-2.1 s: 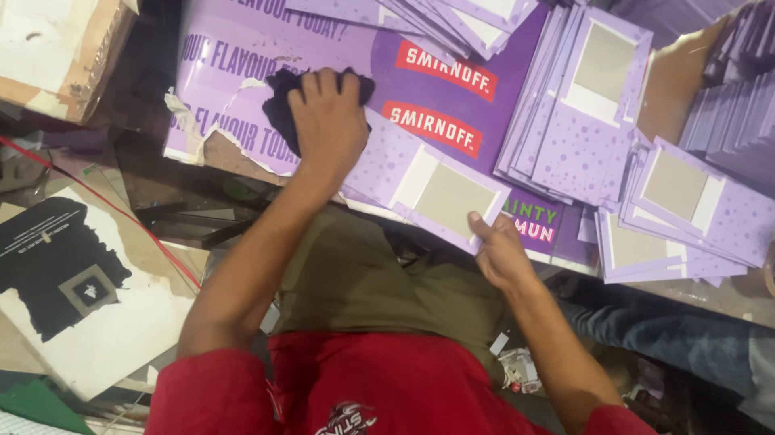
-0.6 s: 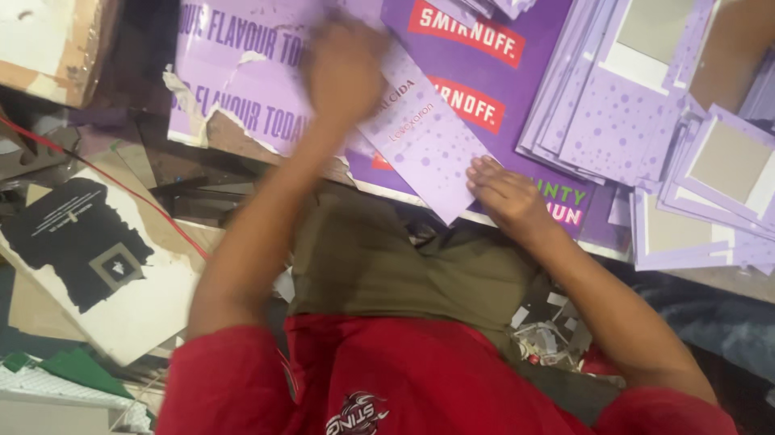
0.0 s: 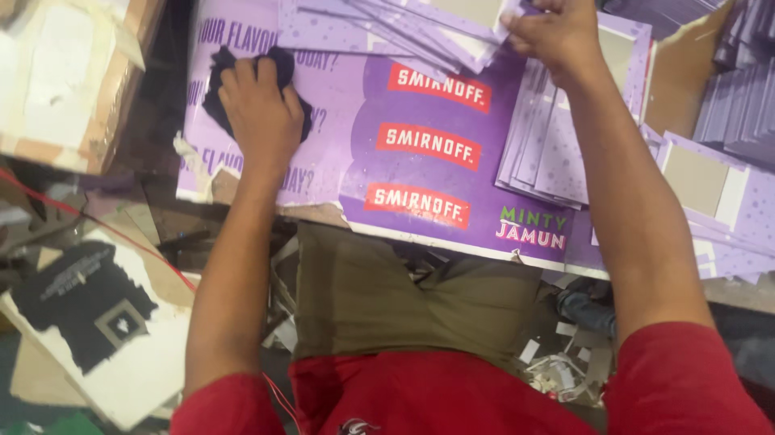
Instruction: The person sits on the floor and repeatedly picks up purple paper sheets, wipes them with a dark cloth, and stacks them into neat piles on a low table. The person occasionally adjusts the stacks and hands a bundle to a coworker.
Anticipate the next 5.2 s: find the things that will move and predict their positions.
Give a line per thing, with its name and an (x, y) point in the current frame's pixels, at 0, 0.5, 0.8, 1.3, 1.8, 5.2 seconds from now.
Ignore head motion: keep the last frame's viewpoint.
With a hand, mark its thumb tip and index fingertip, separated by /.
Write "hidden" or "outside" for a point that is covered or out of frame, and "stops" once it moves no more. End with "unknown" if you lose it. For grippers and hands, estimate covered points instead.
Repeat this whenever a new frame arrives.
dark wiping cloth: (246, 87) (265, 83) (267, 91) (334, 153) (326, 172) (293, 123)
purple sheet with grey panel: (596, 115) (608, 113) (618, 136) (415, 202) (402, 221) outside
purple sheet with white panel: hidden hidden (603, 117) (603, 117) (603, 117) (631, 127)
left hand: (286, 91)/(273, 75) (300, 91)/(290, 77) (301, 90)/(290, 77) (332, 148)/(333, 124) (365, 172)/(360, 156) (316, 135)/(305, 123)
right hand: (514, 24)/(530, 4) (594, 102)/(610, 25) (629, 87)/(649, 62) (487, 200)/(479, 192) (472, 220)/(467, 211) (763, 155)/(764, 136)

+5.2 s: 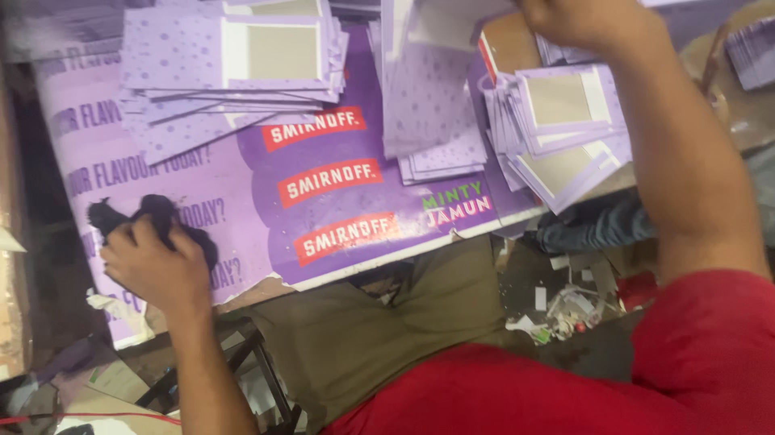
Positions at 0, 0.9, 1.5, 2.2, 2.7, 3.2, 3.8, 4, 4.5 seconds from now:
dark wiping cloth: (151, 232) (254, 165) (251, 212) (131, 236) (291, 230) (250, 269) (109, 306) (95, 298) (117, 285)
purple sheet with white panel: (430, 60) (424, 148) (312, 234) (265, 248) (236, 300) (233, 302) (122, 106) stops
purple sheet with white panel: hidden (429, 51) (429, 51) (429, 51) (429, 51) (429, 51) (429, 51) (404, 47) (426, 74)
left hand: (181, 229)/(164, 225) (257, 142)/(251, 132) (291, 232)/(266, 212) (166, 223)/(148, 209) (313, 243)/(297, 230) (266, 275)/(262, 263) (129, 297)/(102, 293) (133, 296)/(110, 296) (140, 286)/(120, 288)
right hand: (532, 22)/(524, 8) (527, 145)/(519, 117) (385, 207)/(374, 199) (377, 211)/(369, 198) (363, 240)/(341, 240) (362, 236)/(339, 233) (316, 33)/outside (399, 37)/outside (425, 63)/outside

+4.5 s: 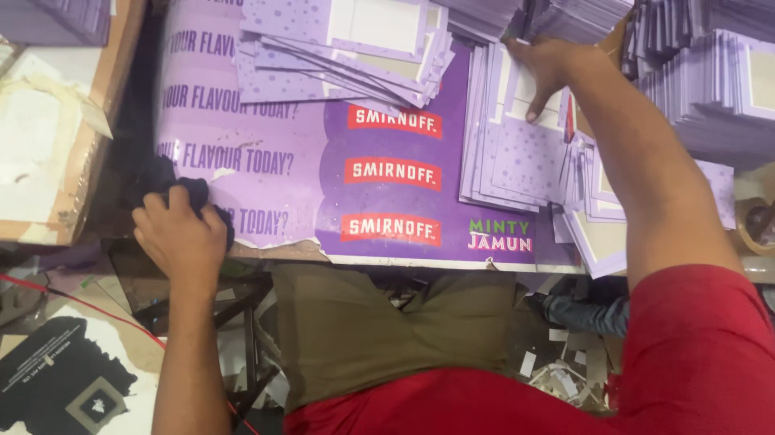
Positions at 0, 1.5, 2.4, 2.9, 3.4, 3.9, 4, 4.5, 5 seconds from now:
dark wiping cloth: (188, 197) (295, 185) (328, 158) (189, 130) (188, 119) (193, 121) (190, 119) (176, 124) (178, 127)
purple sheet with white panel: (530, 127) (367, 227) (366, 208) (401, 99) outside stops
purple sheet with white panel: hidden (504, 123) (504, 123) (504, 123) (521, 97) (519, 113) (519, 118) (519, 127) (462, 111)
left hand: (206, 206)/(189, 201) (320, 198)/(315, 179) (367, 186)/(359, 165) (233, 147)/(215, 133) (229, 137)/(213, 126) (224, 138)/(212, 126) (225, 137)/(211, 126) (222, 143)/(203, 128) (198, 135)/(180, 124)
right hand: (535, 117)/(515, 35) (445, 221)/(434, 215) (451, 242)/(422, 233) (488, 104)/(504, 106) (521, 74)/outside (526, 86)/(536, 31) (531, 84)/(544, 40) (549, 70)/(565, 40) (565, 117)/(551, 123)

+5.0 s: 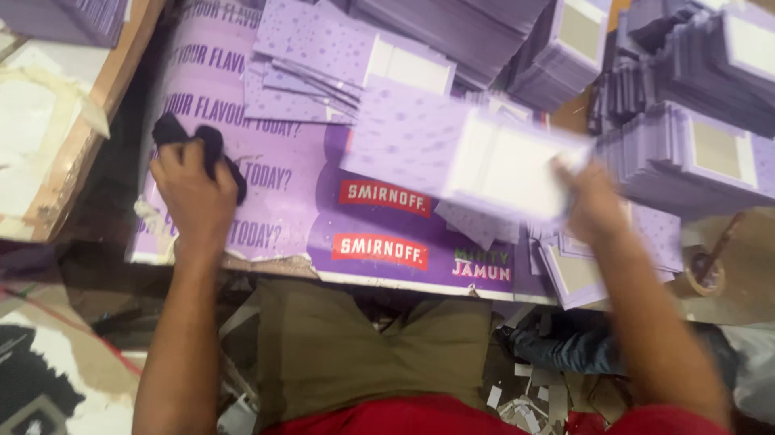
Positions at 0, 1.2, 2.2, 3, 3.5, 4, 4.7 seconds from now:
dark wiping cloth: (197, 151) (181, 196) (178, 179) (195, 169) (296, 190) (292, 193) (286, 182)
purple sheet with white panel: (466, 155) (330, 250) (330, 205) (378, 87) stops
purple sheet with grey panel: (484, 227) (484, 227) (484, 227) (475, 154) (411, 238) (379, 262) (366, 227)
left hand: (215, 159)/(200, 148) (220, 205)/(197, 193) (214, 187)/(199, 171) (219, 179)/(204, 161) (313, 227)/(309, 202) (346, 212)/(344, 199) (307, 212)/(305, 191)
right hand: (552, 167)/(540, 171) (412, 279)/(392, 265) (437, 215)/(443, 218) (512, 142)/(532, 114) (449, 289)/(430, 282) (434, 303)/(416, 292) (438, 242)/(431, 236)

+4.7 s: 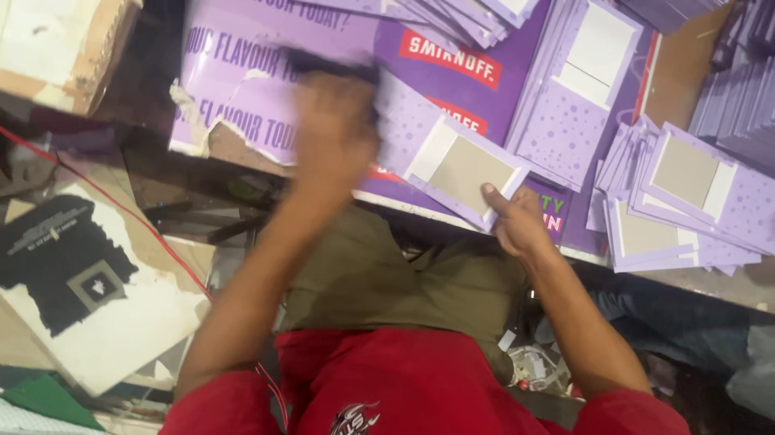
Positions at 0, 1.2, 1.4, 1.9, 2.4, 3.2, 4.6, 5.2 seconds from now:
dark wiping cloth: (339, 87) (276, 28) (273, 31) (276, 26) (259, 67) (315, 65) (228, 57) (237, 46)
purple sheet with grey panel: (430, 151) outside outside outside outside hidden hidden hidden
purple sheet with white panel: (581, 97) (581, 97) (575, 94) (596, 71) (474, 133) (400, 156) (501, 0) outside
left hand: (356, 127)/(358, 101) (312, 65)/(304, 37) (308, 63)/(298, 35) (312, 64)/(301, 38) (279, 70)/(261, 45) (338, 96)/(336, 76) (269, 85)/(255, 63) (271, 75)/(253, 47)
right hand: (491, 189)/(484, 182) outside (572, 60)/outside (597, 53)/outside (577, 152)/(590, 158) (473, 178)/(471, 158) (546, 32)/(566, 10) (577, 82)/(620, 11)

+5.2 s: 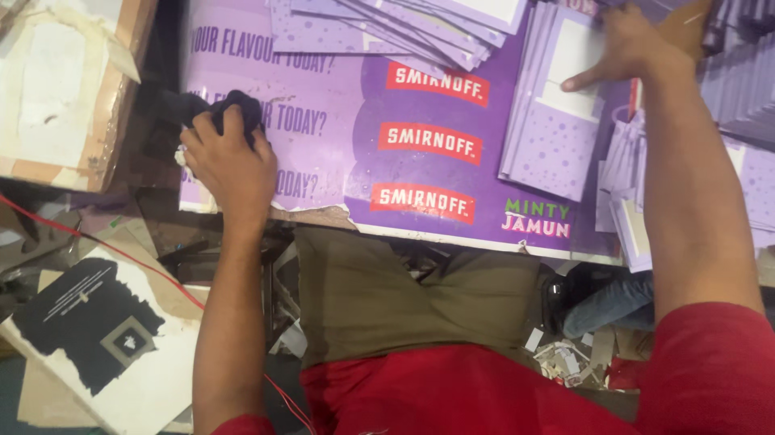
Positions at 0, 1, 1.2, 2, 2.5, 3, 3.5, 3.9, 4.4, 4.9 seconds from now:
dark wiping cloth: (220, 115) (221, 112) (313, 159) (615, 82) (605, 27) (628, 86) (592, 98) (574, 116) (543, 115) (541, 113)
purple sheet with white panel: (567, 109) (632, 145) (594, 179) (646, 260) (669, 281) (774, 250) outside outside (705, 209) (640, 230)
purple sheet with grey panel: hidden (706, 62) (659, 112) (724, 152) (705, 118) (741, 89) stops
left hand: (257, 136)/(236, 113) (256, 135)/(238, 113) (334, 145)/(317, 119) (649, 103)/(624, 82) (649, 66)/(630, 48) (655, 121)/(659, 65) (607, 129)/(625, 85) (594, 139)/(610, 113) (573, 112)/(577, 112) (565, 130)/(567, 109)
right hand: (568, 91)/(603, 15) (727, 108)/(709, 100) (675, 160)/(667, 154) (676, 317)/(706, 323) (706, 283)/(708, 295) outside/(771, 224) (739, 112)/outside (685, 115)/(771, 105) (602, 119)/(626, 90) (591, 145)/(610, 113)

